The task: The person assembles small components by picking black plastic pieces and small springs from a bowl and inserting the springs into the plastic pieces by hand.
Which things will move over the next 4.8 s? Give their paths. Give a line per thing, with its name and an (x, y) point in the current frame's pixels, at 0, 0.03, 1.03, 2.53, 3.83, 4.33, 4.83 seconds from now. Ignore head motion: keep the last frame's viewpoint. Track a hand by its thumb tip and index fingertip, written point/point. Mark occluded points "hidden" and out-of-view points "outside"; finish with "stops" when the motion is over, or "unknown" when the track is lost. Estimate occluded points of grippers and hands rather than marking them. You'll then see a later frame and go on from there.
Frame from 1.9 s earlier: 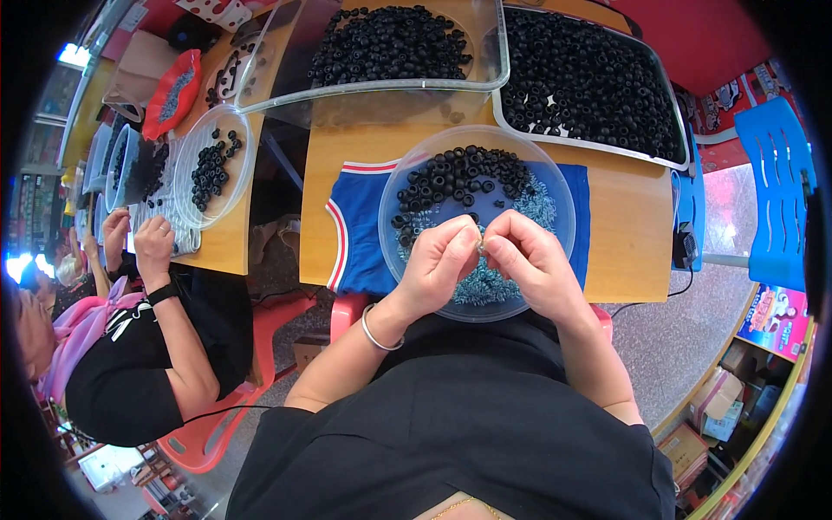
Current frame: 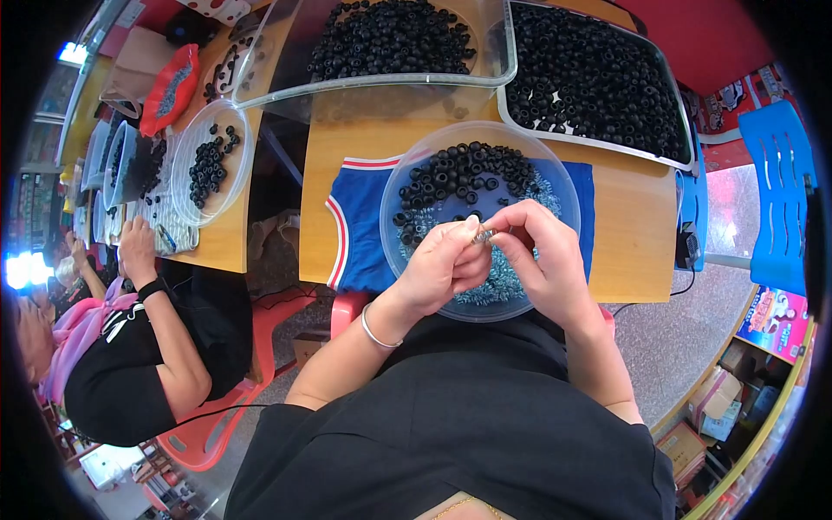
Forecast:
small metal spring: (484, 237) (484, 237) (490, 236) hidden (532, 213) (515, 211) hidden
black plastic ring: hidden hidden hidden hidden hidden (479, 198) (490, 218)
left hand: (473, 210)/(457, 256) (474, 210)/(456, 256) (476, 215)/(473, 264) (475, 209)/(460, 265) (469, 207)/(477, 189) (471, 191)/(485, 177) (480, 213)/(485, 203)
right hand: (499, 234)/(500, 223) (498, 233)/(500, 223) (500, 232)/(504, 225) (517, 229)/(522, 226) (541, 213)/(545, 201) (522, 215)/(528, 203) (502, 224)/(510, 214)

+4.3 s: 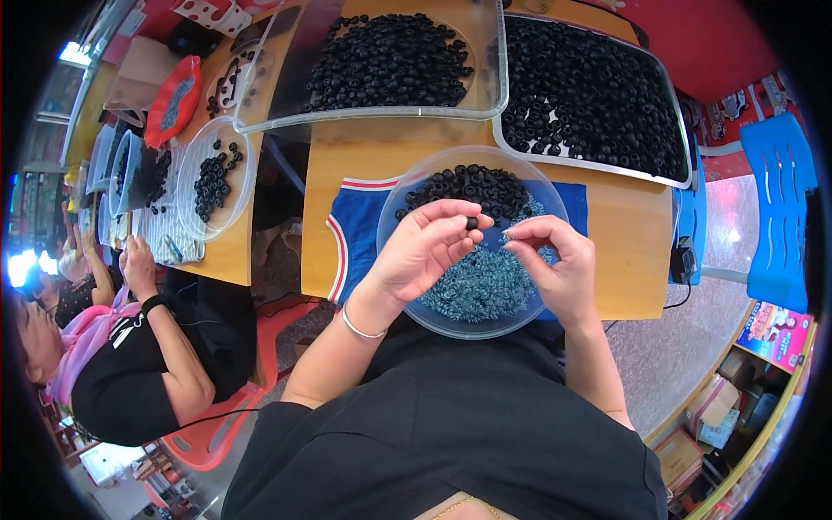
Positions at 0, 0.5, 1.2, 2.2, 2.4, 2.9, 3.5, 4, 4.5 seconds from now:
black plastic ring: (471, 224) (481, 243) (458, 232) (454, 226) (460, 227) (471, 239) (472, 256) (473, 267) (473, 276)
small black plastic insert: hidden hidden hidden hidden (491, 226) (481, 242) hidden hidden hidden
left hand: (463, 217)/(477, 203) (471, 238)/(477, 228) (451, 227)/(461, 211) (444, 221)/(457, 207) (449, 224)/(463, 209) (459, 236)/(467, 221) (465, 242)/(472, 210) (467, 261)/(481, 214) (470, 269)/(483, 214)
right hand: (512, 240)/(517, 229) (491, 249)/(499, 241) (504, 223)/(504, 211) (496, 221)/(490, 210) (497, 229)/(492, 216) (478, 249)/(488, 233) (465, 275)/(468, 237) (466, 288)/(469, 259) (461, 300)/(467, 264)

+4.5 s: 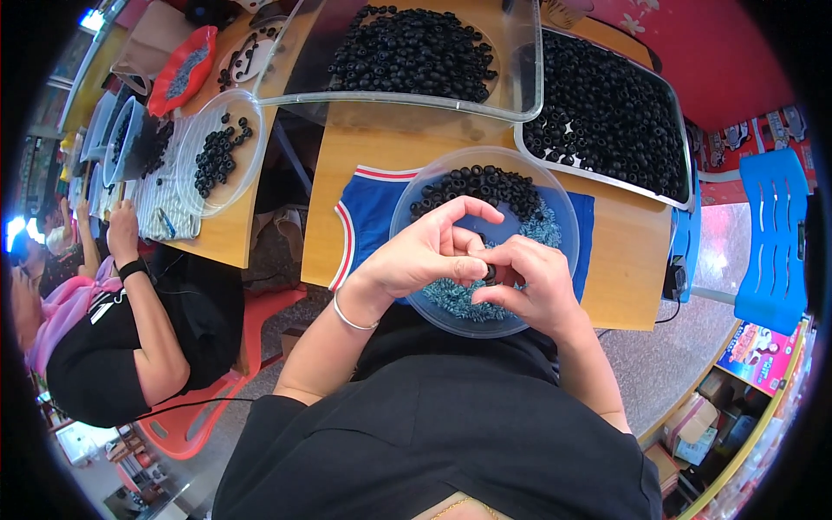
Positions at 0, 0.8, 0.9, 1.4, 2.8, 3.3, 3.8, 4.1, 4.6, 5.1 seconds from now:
black plastic ring: (489, 273) (491, 277) (492, 274) (520, 239) (488, 299) hidden hidden hidden hidden hidden
left hand: (489, 265)/(500, 213) (488, 280)/(505, 216) (490, 276)/(505, 215) (519, 247)/(526, 205) (486, 300)/(502, 241) (487, 170)/(479, 148) (480, 237)/(484, 226) (478, 236)/(483, 225) (495, 245)/(497, 228) (481, 223)/(489, 216)
right hand: (475, 296)/(484, 260) (479, 300)/(486, 266) (480, 298)/(488, 265) (506, 275)/(522, 231) (490, 310)/(483, 281) (515, 246)/(521, 203) (504, 240)/(502, 233) (514, 235)/(510, 228) (518, 232)/(521, 219) (497, 242)/(510, 232)

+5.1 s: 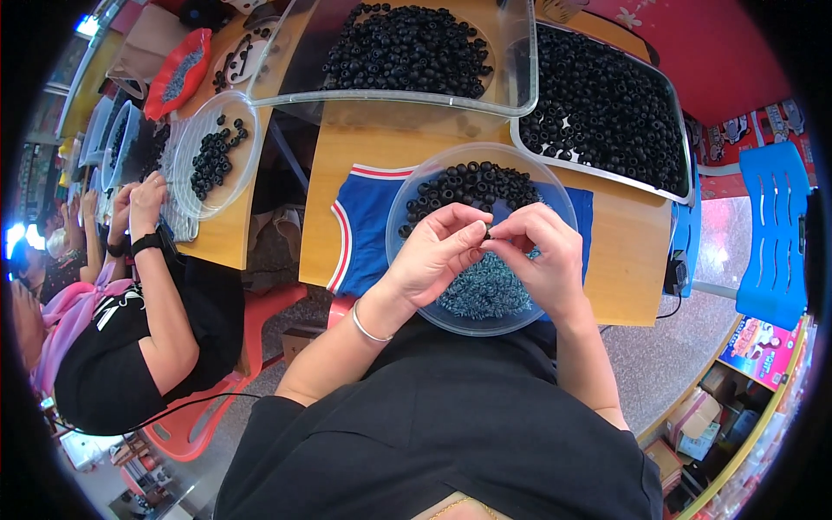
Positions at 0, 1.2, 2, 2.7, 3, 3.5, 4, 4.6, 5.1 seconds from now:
black plastic ring: (486, 231) (457, 224) (476, 236) (485, 243) (485, 246) (483, 262) hidden hidden hidden
left hand: (477, 220)/(486, 213) (452, 219)/(462, 204) (465, 228)/(477, 216) (475, 235)/(483, 223) (476, 236)/(486, 226) (481, 252)/(491, 205) (489, 228)/(497, 181) (473, 224)/(486, 203) (471, 222)/(482, 210)
right hand: (494, 239)/(507, 229) (508, 195)/(504, 182) (507, 236)/(508, 221) (487, 255)/(501, 237) (486, 257)/(503, 241) (471, 284)/(475, 248) (488, 262)/(494, 214) (511, 216)/(506, 208) (526, 228)/(522, 219)

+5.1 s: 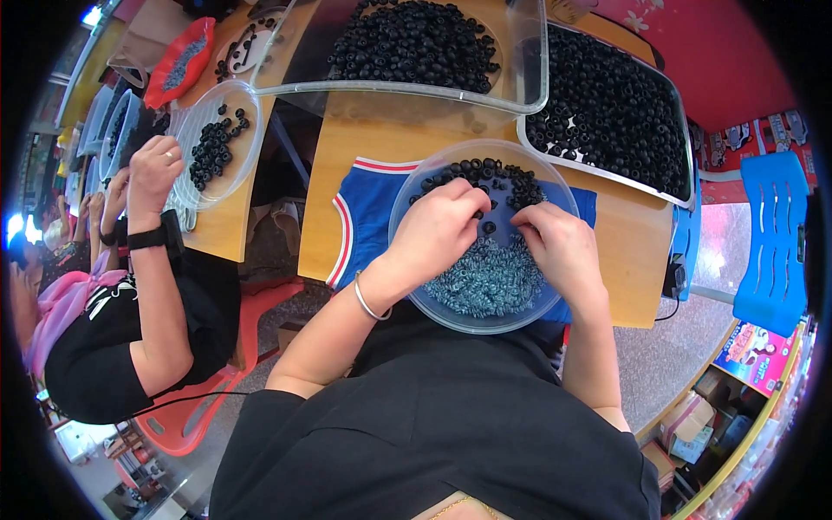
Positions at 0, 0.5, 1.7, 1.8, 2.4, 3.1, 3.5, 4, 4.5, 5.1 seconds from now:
black plastic ring: hidden (477, 221) (483, 235) (482, 234) (479, 223) (496, 240) (499, 243) (499, 256) hidden hidden
small black plastic insert: hidden hidden (512, 202) (511, 200) (499, 210) (504, 244) hidden hidden hidden hidden
left hand: (474, 219)/(487, 207) (479, 222)/(482, 207) (485, 231)/(491, 219) (484, 231)/(488, 219) (472, 217)/(487, 207) (489, 232)/(498, 220) (492, 233)/(500, 225) (499, 250)/(503, 204) (472, 137)/(473, 113) (496, 230)/(498, 215)
right hand: (530, 226)/(526, 217) (520, 225)/(512, 217) (515, 217)/(517, 198) (518, 210)/(520, 192) (505, 215)/(507, 200) (495, 254)/(512, 239) (492, 259)/(511, 240) (485, 270)/(491, 241) (523, 221)/(521, 207) (517, 226)/(513, 213)

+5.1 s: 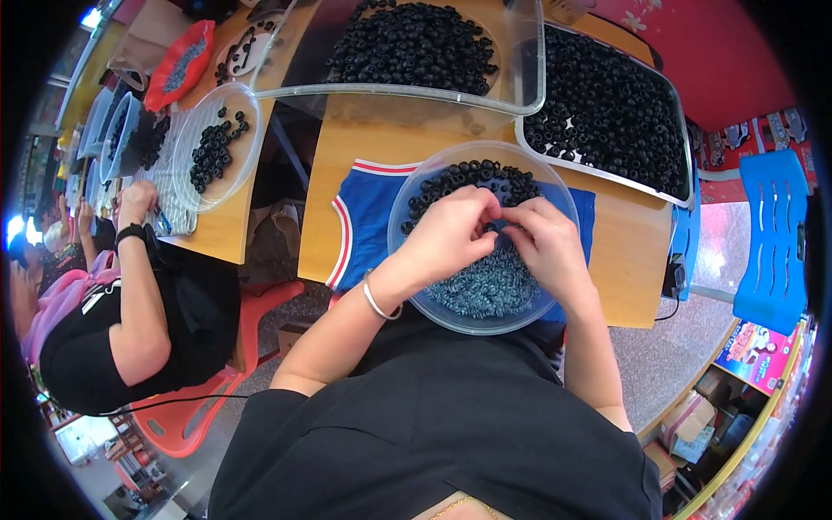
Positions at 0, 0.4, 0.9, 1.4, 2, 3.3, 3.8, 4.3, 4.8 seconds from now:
black plastic ring: hidden (494, 233) (492, 240) (478, 225) (478, 223) (493, 237) (494, 243) (493, 242) (492, 254)
left hand: (494, 231)/(495, 216) (488, 232)/(489, 217) (487, 232)/(484, 229) (472, 217)/(488, 205) (469, 219)/(487, 206) (482, 232)/(497, 214) (484, 234)/(499, 219) (483, 232)/(501, 222) (489, 242)/(493, 197)
right hand: (515, 226)/(511, 213) (502, 241)/(509, 226) (493, 253)/(504, 241) (520, 199)/(517, 190) (517, 212)/(513, 196) (495, 253)/(511, 235) (491, 257)/(510, 242) (490, 257)/(509, 242) (481, 271)/(489, 236)

